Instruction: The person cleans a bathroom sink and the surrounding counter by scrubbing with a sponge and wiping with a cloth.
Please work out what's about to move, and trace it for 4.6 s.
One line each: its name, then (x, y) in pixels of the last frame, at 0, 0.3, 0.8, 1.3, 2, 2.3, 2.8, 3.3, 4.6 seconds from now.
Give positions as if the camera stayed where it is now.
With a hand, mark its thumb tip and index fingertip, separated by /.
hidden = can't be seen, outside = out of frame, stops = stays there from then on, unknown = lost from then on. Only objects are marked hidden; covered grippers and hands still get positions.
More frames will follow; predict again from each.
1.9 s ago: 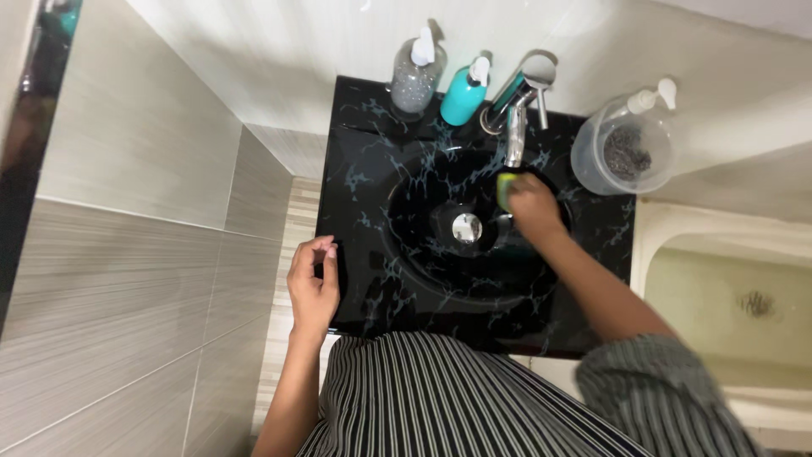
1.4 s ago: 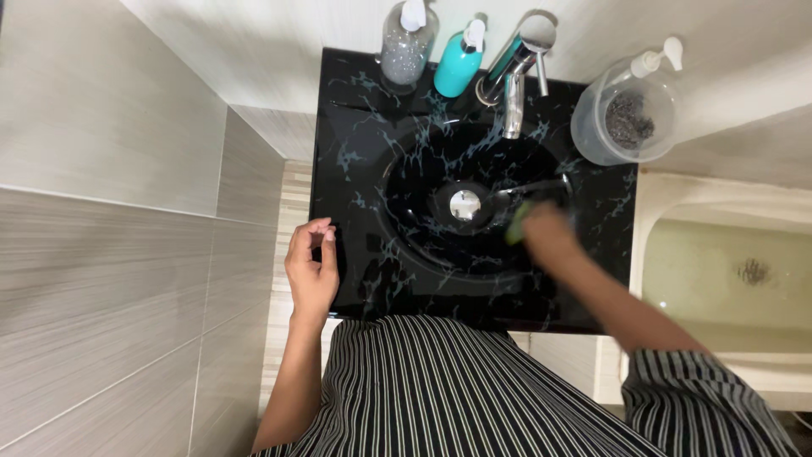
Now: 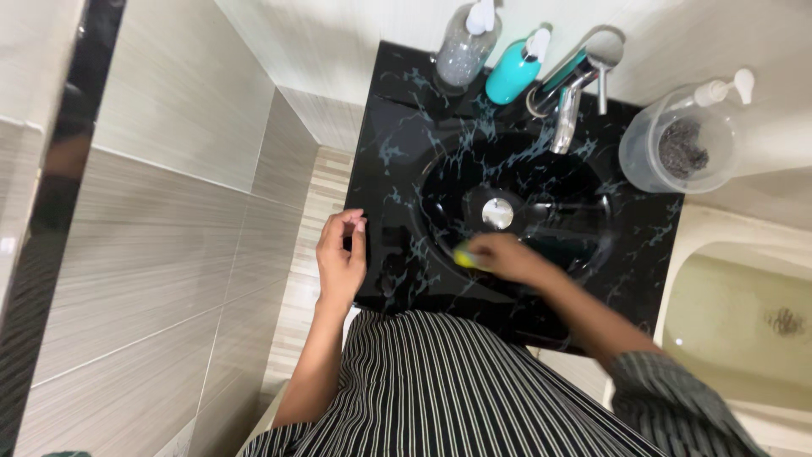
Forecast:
yellow and green sponge: (469, 256) (490, 138) (462, 174) (572, 190) (506, 271) (553, 248) (574, 163) (581, 153) (581, 259)
left hand: (360, 224)/(358, 214) (359, 226)/(358, 214) (364, 223)/(362, 213) (354, 226)/(353, 215) (363, 229)/(362, 217) (360, 229)/(359, 218) (355, 230)/(354, 219) (349, 228)/(348, 217) (366, 257)/(364, 246)
right hand: (475, 263)/(472, 256) (491, 152)/(491, 146) (471, 183)/(463, 173) (570, 210)/(568, 199) (519, 276)/(512, 268) (564, 253)/(559, 247) (569, 179)/(575, 163) (566, 165)/(578, 148) (582, 274)/(581, 263)

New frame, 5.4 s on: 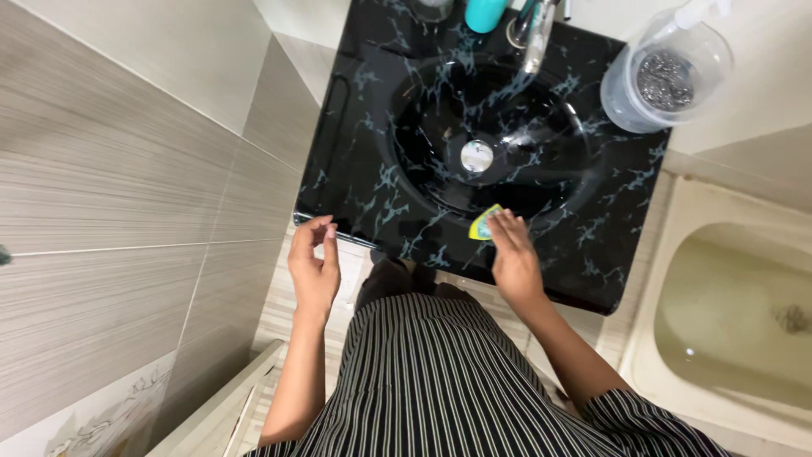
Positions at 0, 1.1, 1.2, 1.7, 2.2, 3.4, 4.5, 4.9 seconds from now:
yellow and green sponge: (487, 223) (555, 193) (540, 169) (559, 52) (578, 2) outside (518, 59) outside
left hand: (332, 230)/(329, 220) (398, 195)/(400, 186) (401, 185)/(402, 176) (388, 165)/(390, 155) (378, 173)/(377, 162) (384, 180)/(384, 169) (421, 148)/(423, 136) (420, 149)/(422, 137)
right hand: (506, 244)/(491, 216) (568, 209)/(559, 184) (552, 193)/(543, 162) (549, 90)/(554, 58) (577, 20)/outside (582, 15)/outside (532, 56)/(501, 54) (549, 40)/(563, 9)

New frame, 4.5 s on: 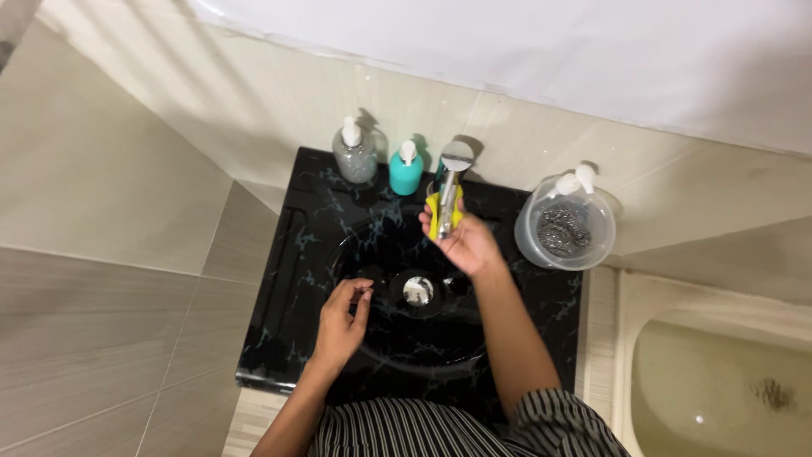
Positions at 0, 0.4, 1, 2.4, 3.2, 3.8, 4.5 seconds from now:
yellow and green sponge: (443, 213) (470, 159) (468, 161) (554, 230) stops
green and white plaid cloth: hidden hidden hidden outside outside outside (153, 298)
left hand: (368, 294)/(369, 283) (367, 296)/(368, 284) (361, 304)/(362, 292) (242, 371)/(236, 360) outside outside outside/(112, 301)
right hand: (458, 202)/(434, 198) (473, 184)/(479, 160) (503, 180)/(469, 150) (373, 247)/(363, 233) outside outside (29, 410)/outside

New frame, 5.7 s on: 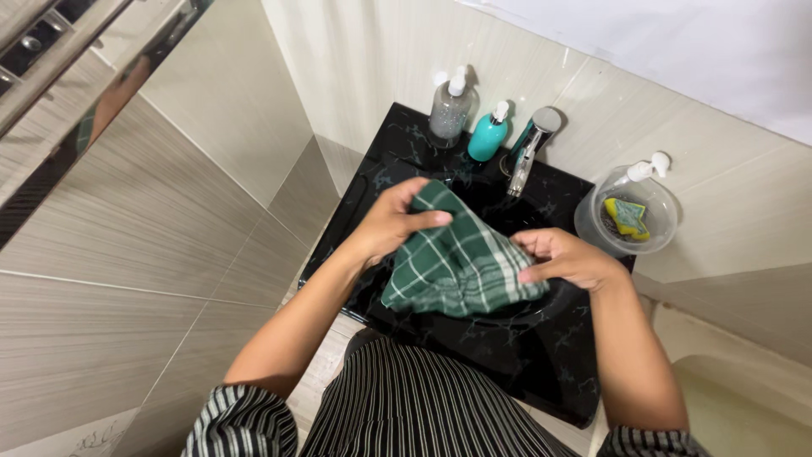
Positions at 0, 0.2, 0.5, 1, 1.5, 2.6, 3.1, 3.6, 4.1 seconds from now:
green and white plaid cloth: (457, 260) (486, 205) (441, 237) (445, 248) (450, 245) (580, 318) (564, 314) (570, 313) (575, 322)
left hand: (450, 219)/(451, 199) (423, 200)/(402, 147) (402, 224)/(398, 195) (385, 220)/(394, 225) (436, 222)/(448, 217) (381, 233)/(377, 217) (386, 252)/(384, 238) (366, 276)/(365, 265) (375, 280)/(374, 270)
right hand: (518, 277)/(497, 247) (557, 241)/(527, 191) (497, 230)/(521, 195) (497, 227)/(490, 220) (470, 251)/(462, 230) (548, 296)/(596, 286) (548, 303)/(575, 284) (555, 303)/(578, 283) (560, 313)/(583, 292)

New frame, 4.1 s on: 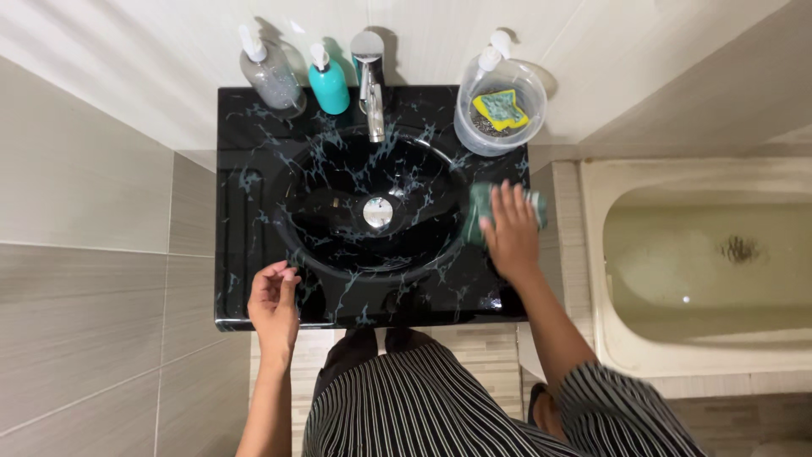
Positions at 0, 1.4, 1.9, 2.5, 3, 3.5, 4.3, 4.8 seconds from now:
green and white plaid cloth: (505, 212) (508, 187) (508, 192) (502, 225) (511, 241) (508, 202) (490, 215) (494, 269)
left hand: (290, 273)/(285, 264) (269, 276)/(262, 268) (242, 264)/(235, 255) (264, 249)/(260, 240) (275, 239)/(272, 230) (282, 252)/(278, 242) (286, 260)/(281, 250) (269, 239)/(263, 230)
right hand: (483, 216)/(496, 186) (485, 194)/(503, 165) (485, 189)/(513, 166) (475, 226)/(499, 199) (488, 242)/(508, 216) (483, 206)/(500, 180) (463, 230)/(470, 199) (468, 275)/(480, 243)

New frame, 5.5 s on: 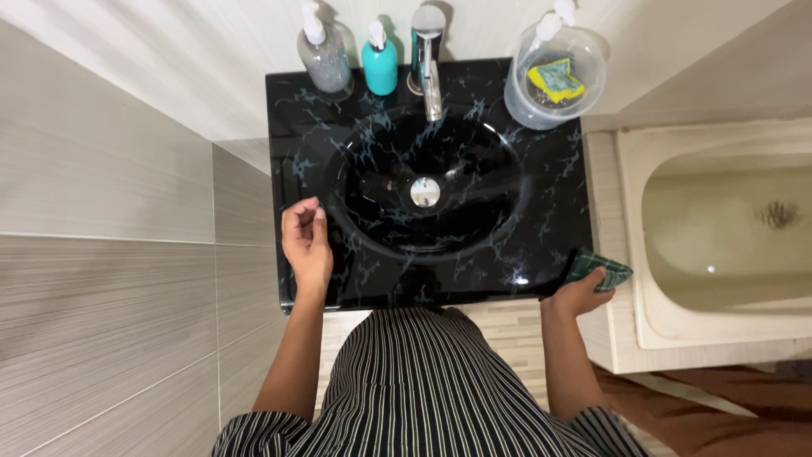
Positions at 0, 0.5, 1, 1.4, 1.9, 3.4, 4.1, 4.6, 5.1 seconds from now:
green and white plaid cloth: (598, 270) (541, 230) (546, 254) (494, 271) (502, 263) (445, 281) (365, 278) (448, 281) (430, 278)
left hand: (319, 213)/(316, 205) (329, 232)/(325, 221) (306, 241)/(300, 232) (386, 252)/(385, 245) (533, 289)/(527, 241) (461, 293)/(471, 265) (376, 287)/(374, 261) (455, 285)/(461, 264) (449, 296)/(441, 255)
right hand: (600, 272)/(615, 279) (515, 234)/(528, 205) (521, 259)/(530, 228) (501, 270)/(504, 236) (630, 240)/(631, 224) (615, 214)/(604, 204) (624, 204)/(611, 199) (621, 204)/(613, 198) (620, 210)/(615, 205)

